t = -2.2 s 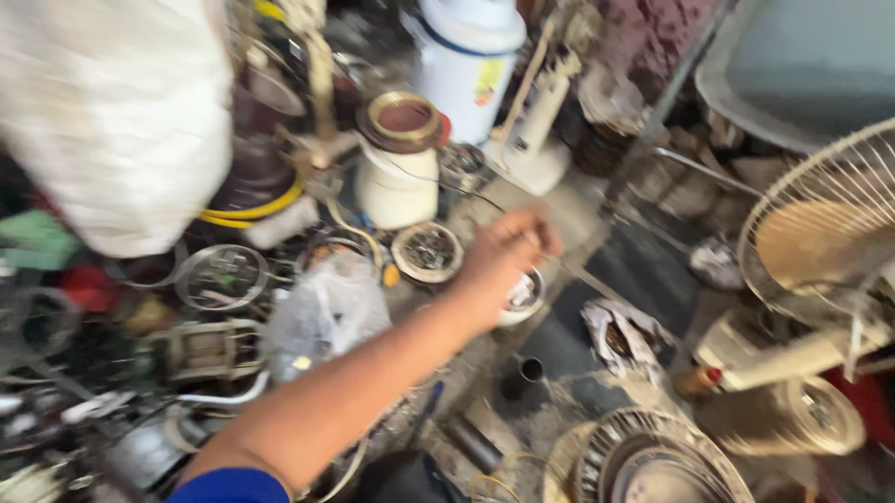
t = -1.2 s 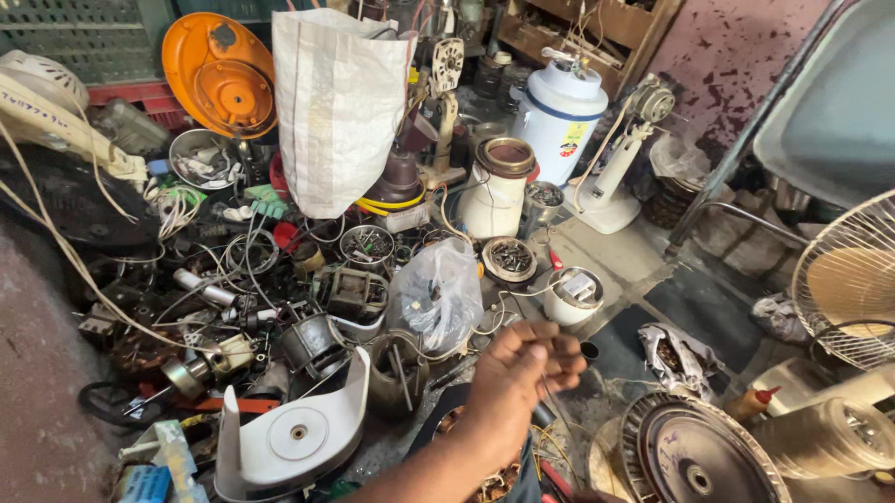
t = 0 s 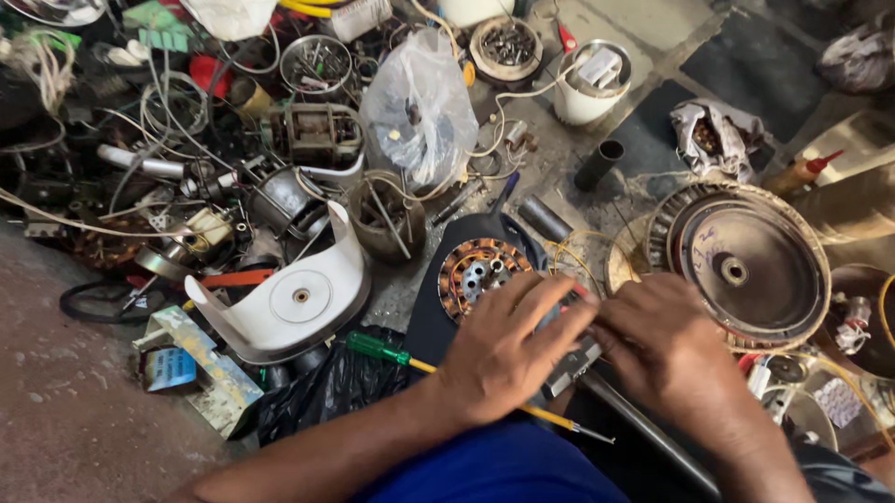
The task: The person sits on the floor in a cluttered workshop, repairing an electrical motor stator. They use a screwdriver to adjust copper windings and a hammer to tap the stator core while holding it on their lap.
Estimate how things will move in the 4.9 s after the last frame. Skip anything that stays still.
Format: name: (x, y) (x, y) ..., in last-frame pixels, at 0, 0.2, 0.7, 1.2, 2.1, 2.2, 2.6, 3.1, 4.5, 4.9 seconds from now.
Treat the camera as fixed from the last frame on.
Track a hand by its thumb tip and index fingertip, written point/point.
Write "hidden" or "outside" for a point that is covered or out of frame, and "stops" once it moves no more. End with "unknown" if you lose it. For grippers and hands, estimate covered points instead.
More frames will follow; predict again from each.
copper-wound motor stator with shaft: (482, 277) (482, 277) (482, 277) (484, 286) (497, 255) (498, 253) (497, 251) (495, 255) (507, 254) (505, 255)
long thin black wire: hidden hidden (539, 261) (602, 213) (653, 192) (652, 188) (653, 188) (654, 187) (623, 206) (621, 191)
left hand: (563, 348)/(572, 324) (544, 314)/(538, 297) (488, 259)/(493, 254) (432, 266)/(435, 264) (479, 215)/(471, 209) (483, 213)/(474, 205) (485, 215)/(475, 207) (482, 217)/(472, 210) (496, 217)/(485, 211) (498, 219)/(484, 208)
right hand: (597, 332)/(596, 308) (575, 319)/(580, 304) (558, 269)/(560, 262) (577, 255)/(573, 245) (634, 249)/(634, 242) (630, 248)/(630, 241) (630, 250)/(628, 239) (617, 246)/(617, 236) (597, 260)/(593, 250) (606, 255)/(604, 243)

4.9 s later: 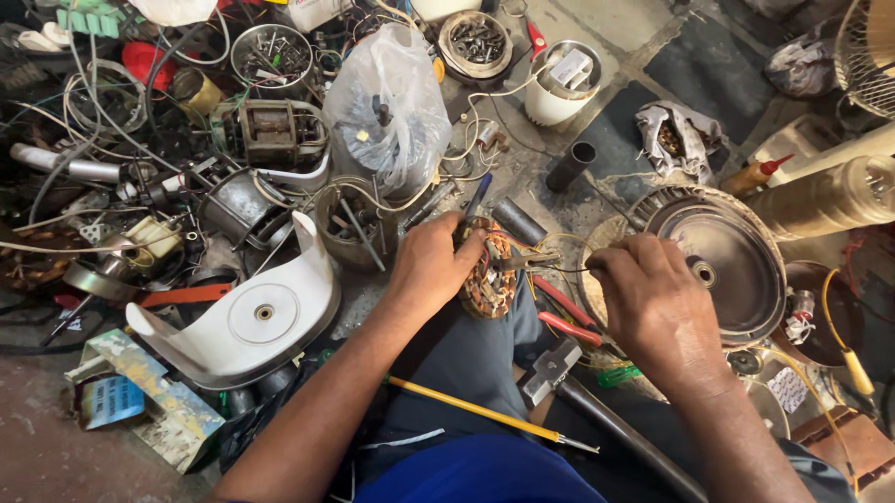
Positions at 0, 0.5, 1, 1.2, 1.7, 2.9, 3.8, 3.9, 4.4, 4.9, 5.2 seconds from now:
long thin black wire: (615, 207) (597, 210) (602, 198) (600, 203) (588, 213) (575, 191) (592, 192) (592, 190) (608, 187) (599, 190) (597, 193)
left hand: (481, 233)/(465, 219) (482, 235)/(463, 224) (481, 236)/(463, 224) (481, 237)/(464, 225) (479, 237)/(463, 224) (472, 236)/(459, 240) stops
right hand: (601, 274)/(599, 262) (585, 280)/(576, 259) (582, 263)/(586, 254) (574, 261)/(580, 251) (567, 270)/(569, 257) (569, 251)/(568, 247) (578, 260)/(562, 243) (578, 260)/(565, 243) (576, 258)/(570, 251) (572, 264)/(566, 256) (569, 260)/(573, 250)

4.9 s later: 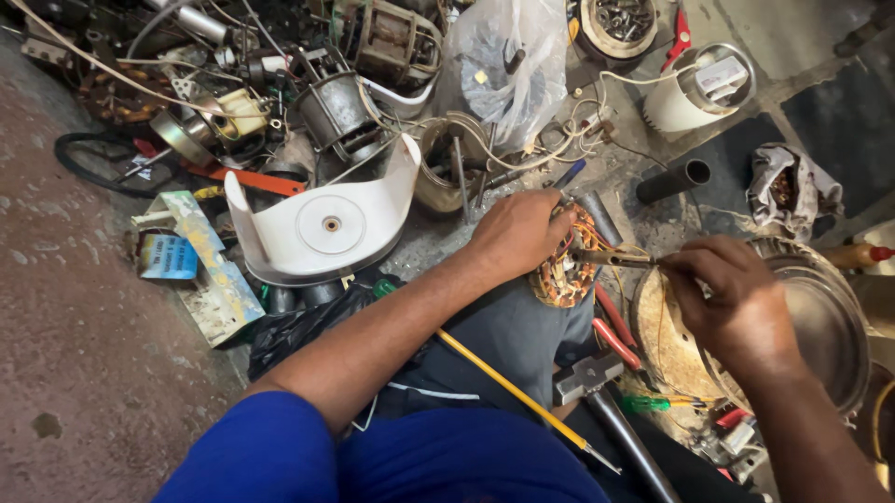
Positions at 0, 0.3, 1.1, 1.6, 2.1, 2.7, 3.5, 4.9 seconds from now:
copper-wound motor stator with shaft: (565, 258) (568, 256) (569, 259) (569, 258) (570, 253) (568, 250) (572, 245) (585, 240)
left hand: (574, 215)/(554, 213) (575, 214)/(557, 211) (583, 211)/(560, 213) (582, 210)/(560, 211) (576, 206)/(553, 209) (575, 205)/(552, 207) (567, 197)/(558, 190) (576, 189)/(565, 172)
right hand: (671, 275)/(671, 264) (674, 270)/(683, 262) (673, 272)/(675, 264) (676, 275)/(674, 263) (739, 310)/(709, 279) (707, 288)/(719, 256) (879, 360)/outside (877, 364)/outside

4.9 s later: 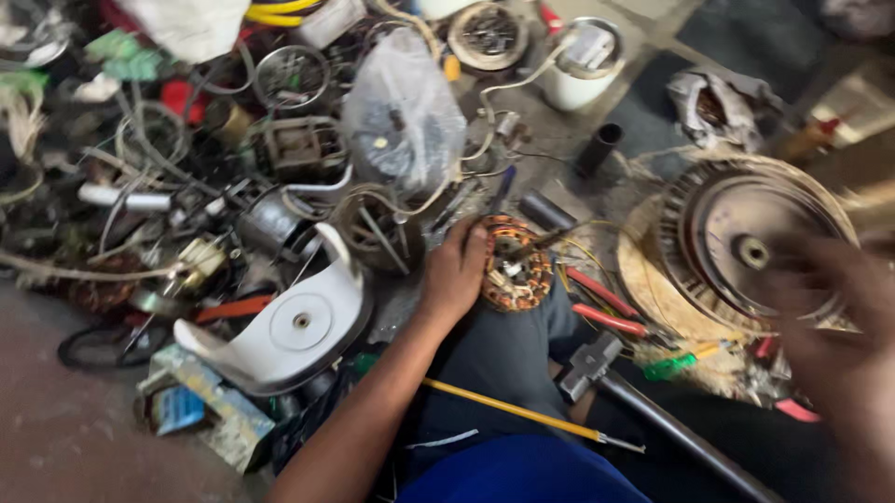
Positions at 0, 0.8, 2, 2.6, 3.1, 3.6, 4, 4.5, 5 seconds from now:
copper-wound motor stator with shaft: (513, 264) (495, 276) (498, 297) (497, 298) (497, 298) (497, 298) (497, 298) (486, 284) (484, 286)
long thin black wire: hidden (605, 197) (616, 183) (573, 225) (613, 172) (598, 197) (604, 208) (614, 184) (611, 198)
left hand: (476, 229)/(471, 215) (474, 237)/(474, 224) (471, 250)/(467, 234) (525, 218)/(497, 221) (512, 180)/(489, 205) (535, 189)/(528, 181) (444, 208)/(456, 207) (441, 258)/(451, 252) (452, 263)/(452, 252)
right hand: (791, 278)/(824, 244) (572, 262)/(571, 249) (615, 239)/(616, 228) (607, 242)/(608, 229) (627, 215)/(632, 206) (623, 217)/(624, 213) (622, 223)/(628, 217) (606, 273)/(610, 274) (604, 279)/(613, 289)

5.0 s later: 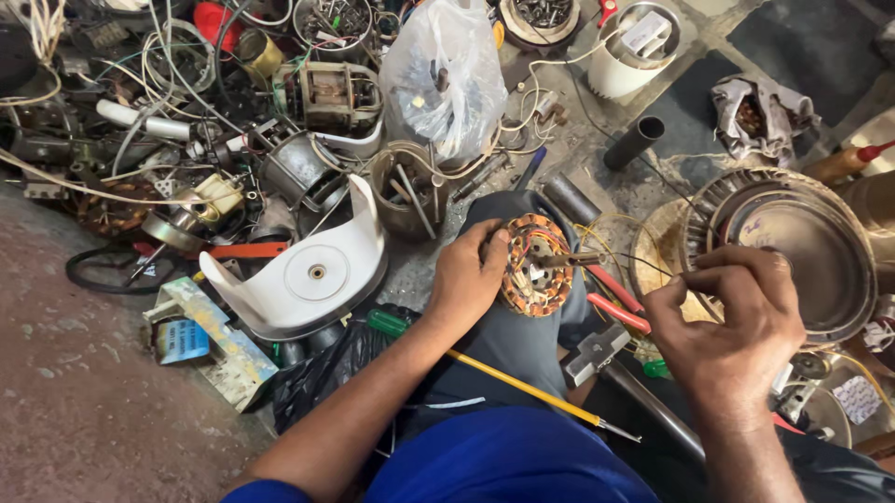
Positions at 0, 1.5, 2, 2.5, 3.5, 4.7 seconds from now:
long thin black wire: (674, 189) (643, 243) (635, 213) (616, 224) (636, 190) (630, 202)
left hand: (504, 234)/(502, 222) (525, 233)/(516, 216) (531, 236)/(521, 219) stops
right hand: (682, 279)/(692, 291) (652, 303)/(656, 311) (642, 300)/(646, 311) (614, 313)/(622, 324) (636, 265)/(651, 265) (619, 279)/(629, 268)

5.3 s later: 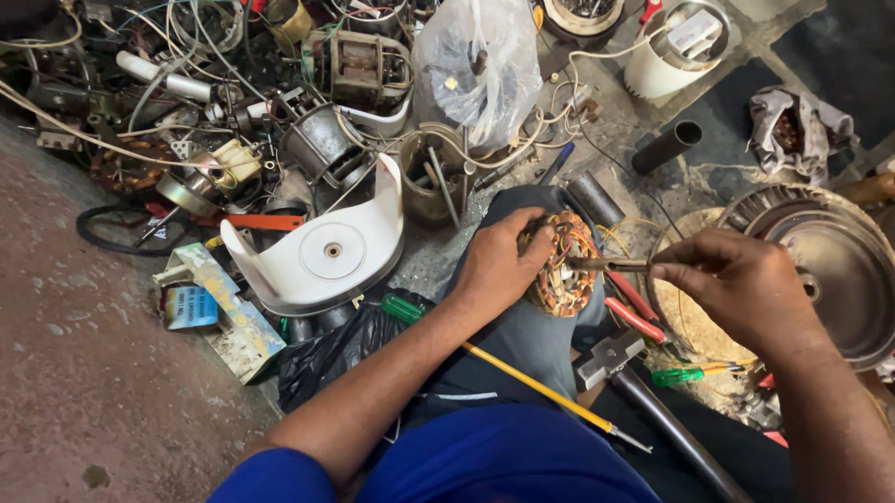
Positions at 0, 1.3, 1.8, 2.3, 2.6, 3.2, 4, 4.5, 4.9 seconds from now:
copper-wound motor stator with shaft: (562, 264) (562, 270) (565, 272) (577, 269) (574, 269) (570, 274) (575, 260) (565, 267) (580, 268)
long thin black wire: (654, 200) (623, 212) (614, 215) (612, 210) (625, 205) (570, 152) (663, 113) stops
left hand: (550, 232)/(541, 212) (535, 232)/(537, 220) (565, 289)/(560, 245) (561, 279)/(558, 258) (561, 275)/(553, 247) (548, 274)/(540, 260) (554, 291)/(552, 259) (571, 243)/(589, 241) (559, 270)/(558, 262)
right hand: (658, 274)/(662, 263) (658, 271)/(659, 265) (649, 272)/(649, 268) (642, 272)/(645, 265) (646, 272)/(638, 256) (621, 278)/(616, 246) (563, 315)/(570, 280) (569, 288)/(574, 284) (568, 294)/(569, 287)

